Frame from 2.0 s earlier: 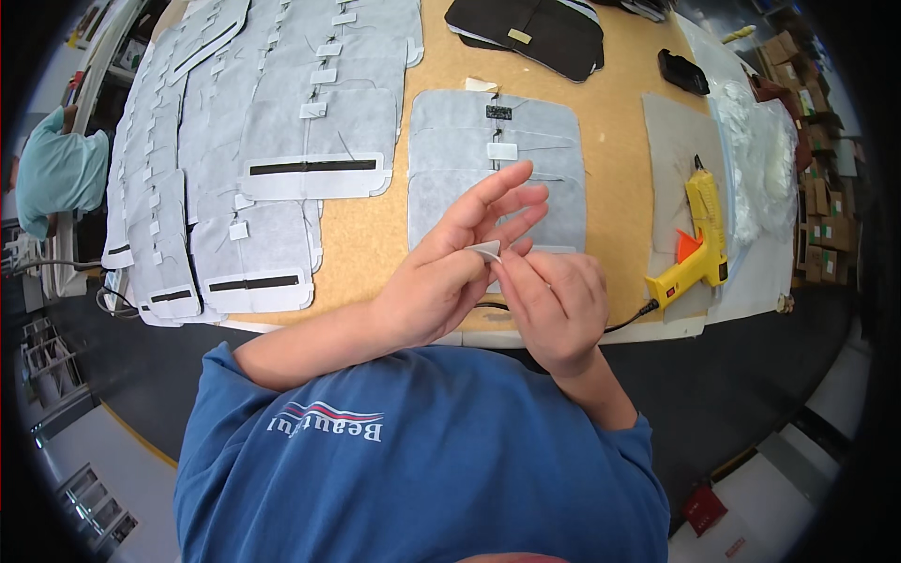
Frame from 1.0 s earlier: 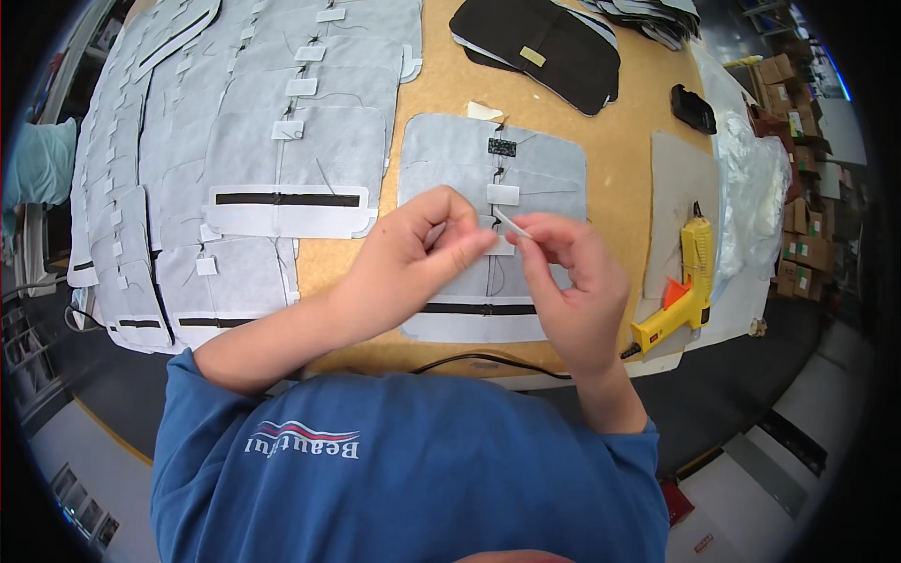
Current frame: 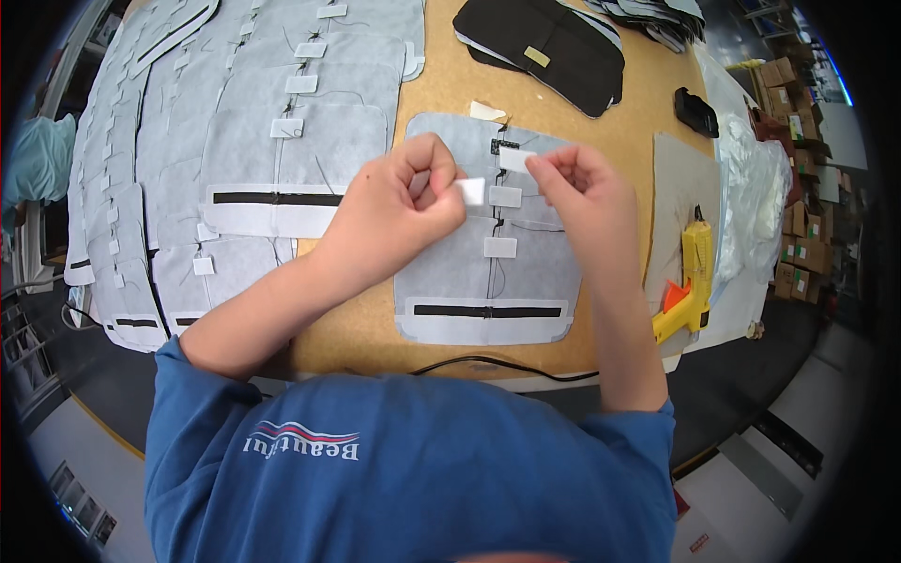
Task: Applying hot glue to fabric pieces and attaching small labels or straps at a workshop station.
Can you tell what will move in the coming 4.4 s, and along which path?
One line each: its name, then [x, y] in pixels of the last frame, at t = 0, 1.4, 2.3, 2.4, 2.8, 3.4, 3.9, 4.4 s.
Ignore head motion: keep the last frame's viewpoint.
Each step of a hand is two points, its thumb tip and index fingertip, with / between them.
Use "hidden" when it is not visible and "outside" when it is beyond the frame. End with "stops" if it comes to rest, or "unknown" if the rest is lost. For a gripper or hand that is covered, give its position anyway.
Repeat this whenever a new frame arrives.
small white adhesive label: [515, 160] [507, 146] [508, 145] [505, 145] [501, 148] [501, 140] [518, 134] outside
stack of grey fabric panels with white labels: [490, 225] [490, 225] [490, 225] [490, 225] [490, 225] [496, 237] [489, 238] [239, 28]
left hand: [447, 200]/[440, 198] [475, 174]/[502, 148] [472, 174]/[501, 148] [469, 174]/[499, 151] [469, 162]/[482, 141] [457, 152]/[394, 163] [449, 191]/[424, 181] [213, 10]/[213, 12]
right hand: [534, 163]/[538, 171] [506, 209]/[521, 156] [510, 208]/[518, 160] [508, 205]/[516, 159] [507, 200]/[523, 145] [539, 162]/[586, 119] [594, 159]/[603, 126] [590, 166]/[602, 135]

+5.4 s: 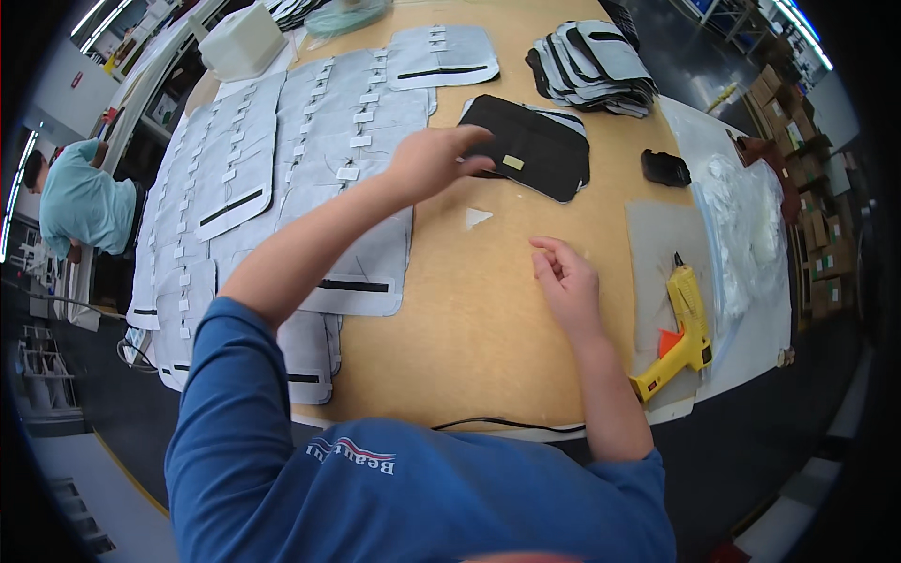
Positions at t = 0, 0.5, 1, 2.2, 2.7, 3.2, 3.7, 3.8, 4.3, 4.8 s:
grey fabric panel with black zipper and black back: [527, 146] [528, 133] [497, 185] [461, 361] [453, 358] [500, 287] [502, 254] stops
grey fabric panel with black zipper and black back: hidden [541, 171] [541, 171] [513, 96] [519, 306] [612, 332] [501, 357] [500, 341] [498, 326] [497, 320]
left hand: [490, 167]/[483, 141] [509, 159]/[499, 151] [457, 177]/[445, 172] [491, 88]/[494, 78] [451, 386]/[479, 352] [495, 353]/[508, 314] [436, 341]/[436, 360] [436, 326]/[424, 351] [440, 313]/[419, 316] [443, 306]/[421, 278]
right hand: [535, 257]/[534, 244] [529, 258]/[529, 249] [558, 238]/[558, 223] [557, 240]/[548, 237] [570, 297]/[564, 286] [648, 355]/[663, 328] [569, 340]/[561, 319] [568, 325]/[571, 297] [563, 321]/[562, 303] [561, 318]/[564, 300]

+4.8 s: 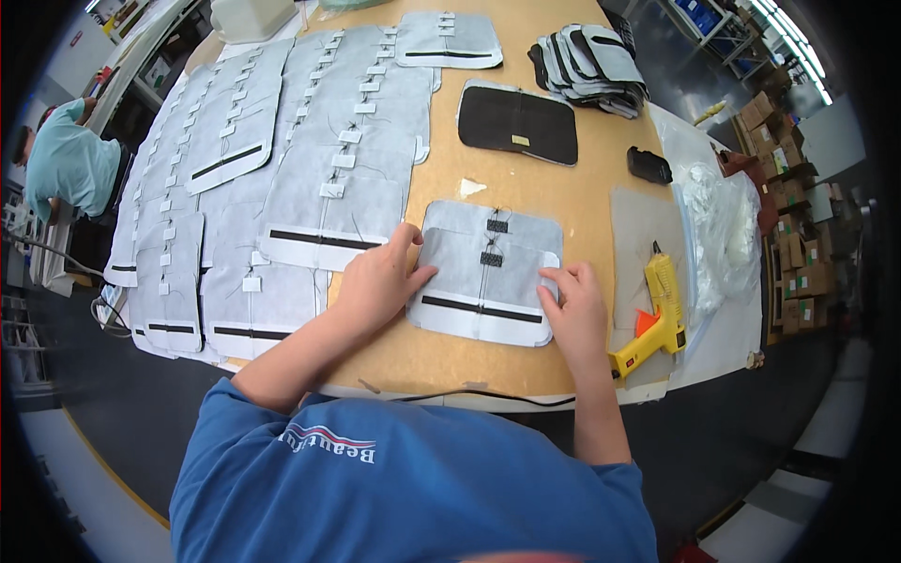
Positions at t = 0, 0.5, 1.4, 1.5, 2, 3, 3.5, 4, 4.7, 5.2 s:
grey fabric panel with black zipper and black back: [494, 221] [494, 221] [494, 221] [494, 221] [494, 221] [494, 221] [494, 221] [503, 215] [494, 199] [494, 199]
grey fabric panel with black zipper and black back: [484, 286] [481, 285] [481, 285] [481, 285] [481, 285] [481, 285] [481, 285] [496, 248] [492, 233] [492, 233]
grey fabric panel with black zipper and black back: [517, 121] [518, 117] [525, 77] [535, 68] [505, 306] [480, 310] [479, 311] [483, 311] [485, 297] [485, 297]
left hand: [430, 271]/[412, 241] [435, 244]/[443, 247] [405, 233]/[427, 251] [407, 241]/[427, 261] [379, 228]/[428, 273] [426, 285]/[428, 272] [422, 289]/[426, 268] [413, 298]/[444, 281] [438, 319]/[441, 271] [439, 315]/[439, 269]
right hand: [544, 291]/[547, 274] [530, 157]/[526, 125] [550, 82]/[551, 80] [559, 68]/[562, 64] [531, 273]/[522, 263] [539, 278]/[549, 278] [535, 286]/[546, 277] [546, 235]/[560, 232] [544, 236]/[581, 200] [502, 295]/[530, 243]

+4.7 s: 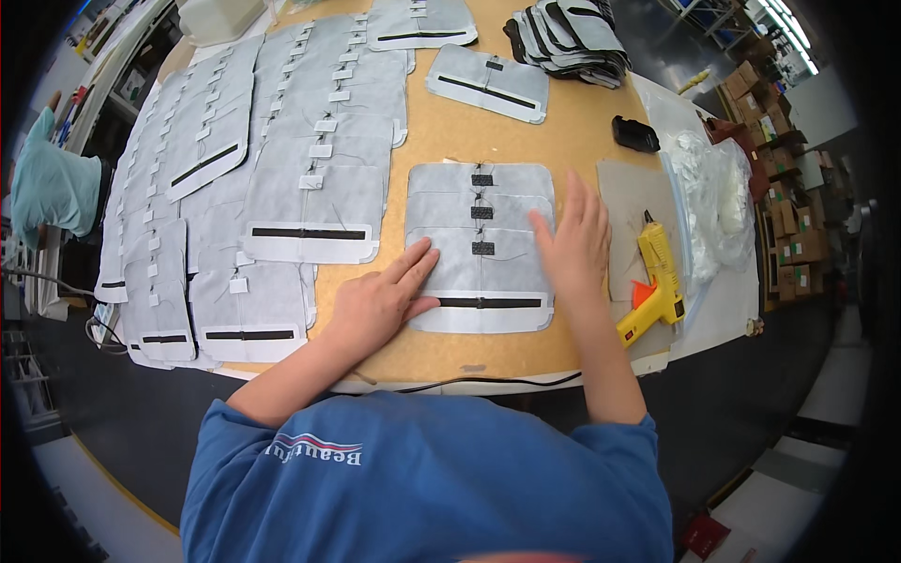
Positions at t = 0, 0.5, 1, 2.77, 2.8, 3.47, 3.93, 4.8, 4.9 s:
small bunch of white labels: hidden hidden hidden hidden hidden [717, 205] [741, 208] [439, 311] [428, 321]
left hand: [430, 305]/[430, 256] [432, 301]/[428, 254] [403, 334]/[423, 335] [318, 294]/[335, 280] [320, 291]/[337, 279] [342, 291]/[359, 282] [356, 299]/[379, 291] [423, 273]/[466, 274] [408, 276]/[451, 277]
right hand: [534, 214]/[570, 175] [495, 277]/[520, 222] outside [706, 213]/[709, 207] [703, 214]/[706, 207] [719, 206]/[718, 200] [740, 211]/[740, 200] [462, 351]/[452, 333] [448, 362]/[440, 340]

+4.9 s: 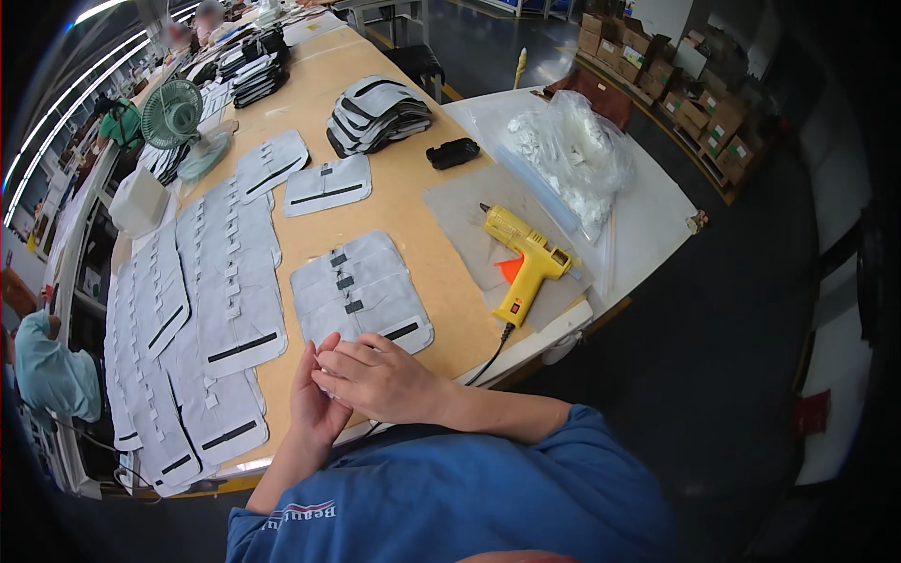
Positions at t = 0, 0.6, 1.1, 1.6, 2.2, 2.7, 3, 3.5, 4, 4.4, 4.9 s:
small bunch of white labels: [321, 369] [327, 397] [337, 396] [329, 409] [339, 392] [335, 395] [333, 396] [329, 399] [348, 378] [364, 360] [374, 361]
left hand: [304, 346]/[332, 334] [309, 356]/[335, 358] [330, 358]/[348, 352] [319, 357]/[339, 371] [325, 356]/[356, 364] [342, 359]/[369, 372] [331, 357]/[355, 374] [352, 381]/[357, 386] [378, 351]/[378, 370] [383, 339]/[396, 351] [397, 357]/[395, 361]
right hand: [342, 391]/[322, 373] [336, 398]/[325, 376] [339, 397]/[320, 373] [355, 414]/[330, 393] [352, 410]/[342, 399] [355, 413]/[345, 408] [355, 417]/[340, 407] [388, 391]/[362, 385] [421, 375]/[389, 364] [439, 356]/[411, 348] [439, 352]/[406, 350]

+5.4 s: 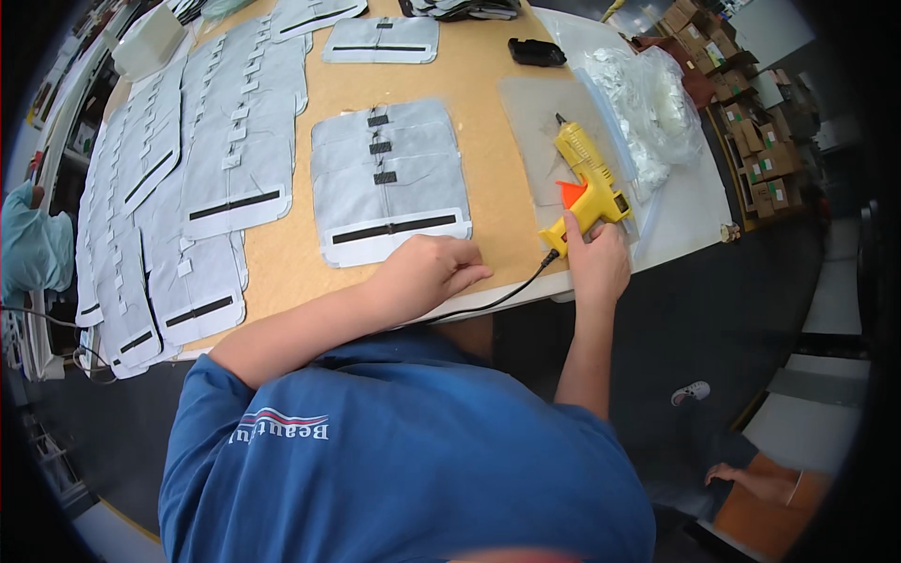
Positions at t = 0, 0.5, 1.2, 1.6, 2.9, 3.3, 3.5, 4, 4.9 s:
yellow hot glue gun: [588, 180] [593, 179] [680, 189] [716, 116] [478, 207] stops
left hand: [479, 272]/[475, 267] [516, 224]/[535, 206] [523, 214]/[537, 200] [363, 324]/[369, 342] [341, 249]/[341, 223] stops
right hand: [569, 215]/[598, 233] [570, 210]/[595, 213] [653, 237]/[649, 187] [702, 168]/[684, 102] [478, 258]/[477, 218] [481, 256]/[480, 214] [485, 261]/[484, 217] [483, 251]/[484, 220] [487, 254]/[486, 213]

